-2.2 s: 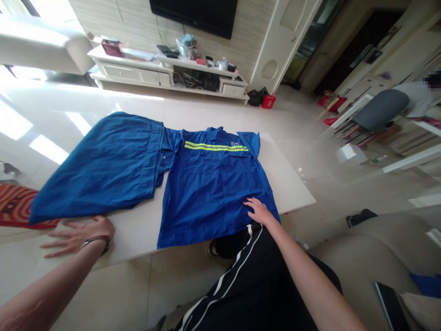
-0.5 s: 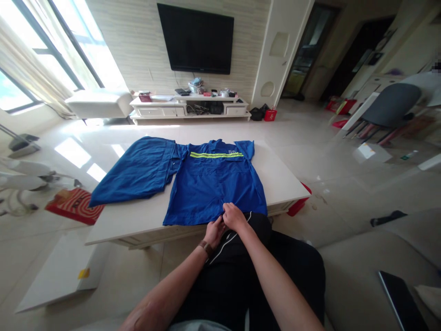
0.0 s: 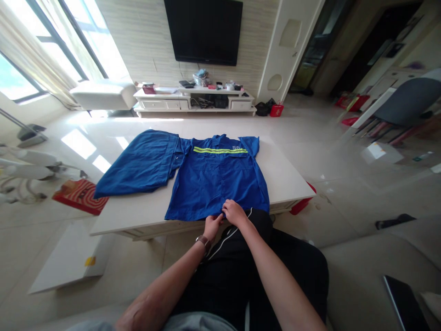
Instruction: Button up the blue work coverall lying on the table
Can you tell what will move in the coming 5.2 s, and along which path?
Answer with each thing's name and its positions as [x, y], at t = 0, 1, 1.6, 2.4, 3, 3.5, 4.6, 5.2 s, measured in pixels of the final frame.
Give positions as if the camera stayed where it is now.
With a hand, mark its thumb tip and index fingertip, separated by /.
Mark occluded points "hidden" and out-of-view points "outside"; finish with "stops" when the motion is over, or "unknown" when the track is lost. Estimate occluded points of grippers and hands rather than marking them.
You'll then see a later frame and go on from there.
left hand: [226, 213]/[223, 219] [222, 225]/[220, 227] [225, 202]/[225, 200] [224, 201]/[225, 202] [225, 203]/[225, 205] [225, 203]/[226, 200] [223, 202]/[225, 201] [223, 203]/[227, 204]
right hand: [223, 208]/[223, 212] [236, 195]/[234, 197] [227, 197]/[229, 197] [227, 198]/[226, 199] [228, 199]/[226, 200] [230, 198]/[226, 199] [228, 199]/[226, 200] [229, 201]/[232, 202]

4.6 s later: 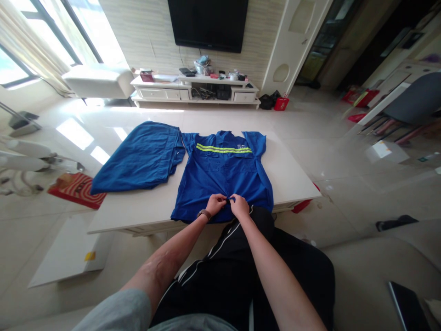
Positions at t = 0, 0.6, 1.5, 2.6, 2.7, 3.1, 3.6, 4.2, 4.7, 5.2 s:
blue work jacket with yellow reflective stripes: [224, 172] [224, 172] [225, 173] [224, 180] [224, 181] [223, 183] stops
left hand: [226, 202]/[228, 201] [226, 203]/[230, 204] [228, 207]/[230, 204] [194, 219]/[192, 206] [194, 220]/[192, 207] [188, 228]/[187, 211] [219, 210]/[223, 200] [219, 219]/[223, 210] [228, 205]/[231, 203] [230, 204]/[229, 201]
right hand: [231, 199]/[229, 199] [232, 201]/[235, 201] [230, 211]/[234, 206] [231, 216]/[232, 210] [233, 216]/[233, 209] [237, 219]/[234, 216] [233, 215]/[229, 205] [230, 208]/[227, 205] [232, 205]/[231, 204] [232, 202]/[230, 200]

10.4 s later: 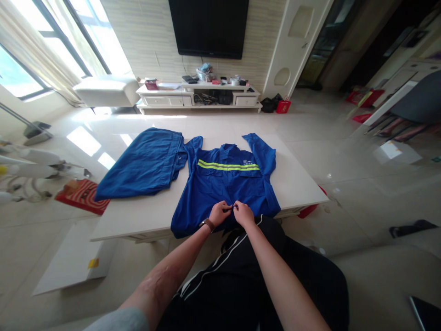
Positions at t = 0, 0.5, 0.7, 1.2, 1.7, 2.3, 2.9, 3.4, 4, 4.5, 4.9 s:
left hand: [231, 210]/[234, 209] [230, 210]/[234, 209] [231, 210]/[234, 210] [230, 210]/[233, 210] [230, 211]/[234, 210] [230, 211]/[234, 209] [233, 210]/[233, 210] [233, 210]/[233, 210] [233, 209]/[234, 208] [233, 208]/[233, 210] [228, 221]/[232, 219]
right hand: [236, 207]/[233, 207] [236, 207]/[233, 208] [236, 207]/[233, 208] [236, 207]/[233, 208] [236, 207]/[233, 208] [236, 207]/[233, 208] [235, 208]/[232, 209] [235, 208]/[232, 207] [236, 207]/[234, 207] [242, 209]/[240, 211] [240, 217]/[240, 219]

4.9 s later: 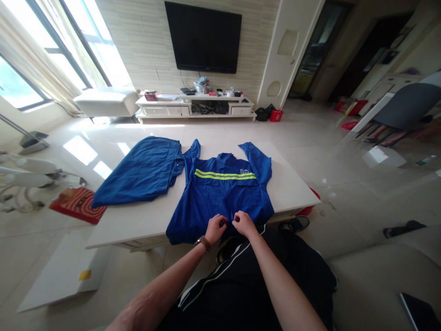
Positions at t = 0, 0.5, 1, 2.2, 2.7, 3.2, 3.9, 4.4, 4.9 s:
left hand: [224, 224]/[229, 222] [233, 202]/[229, 206] [228, 204]/[228, 204] [231, 208]/[228, 207] stops
right hand: [236, 221]/[237, 223] [235, 222]/[236, 223] [226, 211]/[230, 206] [234, 206]/[231, 206] [234, 207]/[232, 208] [235, 207]/[234, 208] [233, 208]/[232, 208] [233, 207]/[231, 208] [238, 205]/[236, 206]

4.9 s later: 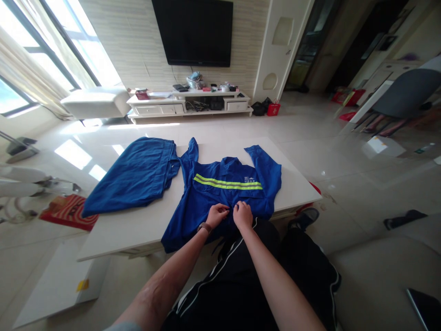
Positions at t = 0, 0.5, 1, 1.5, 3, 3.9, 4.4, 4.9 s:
left hand: [230, 211]/[229, 210] [227, 221]/[229, 213] [211, 212]/[213, 202] [216, 235]/[214, 214] [230, 202]/[233, 202] stops
right hand: [237, 205]/[235, 207] [228, 215]/[227, 208] [231, 213]/[231, 217] [230, 217]/[227, 207] [236, 204]/[231, 201] [232, 204]/[231, 203] stops

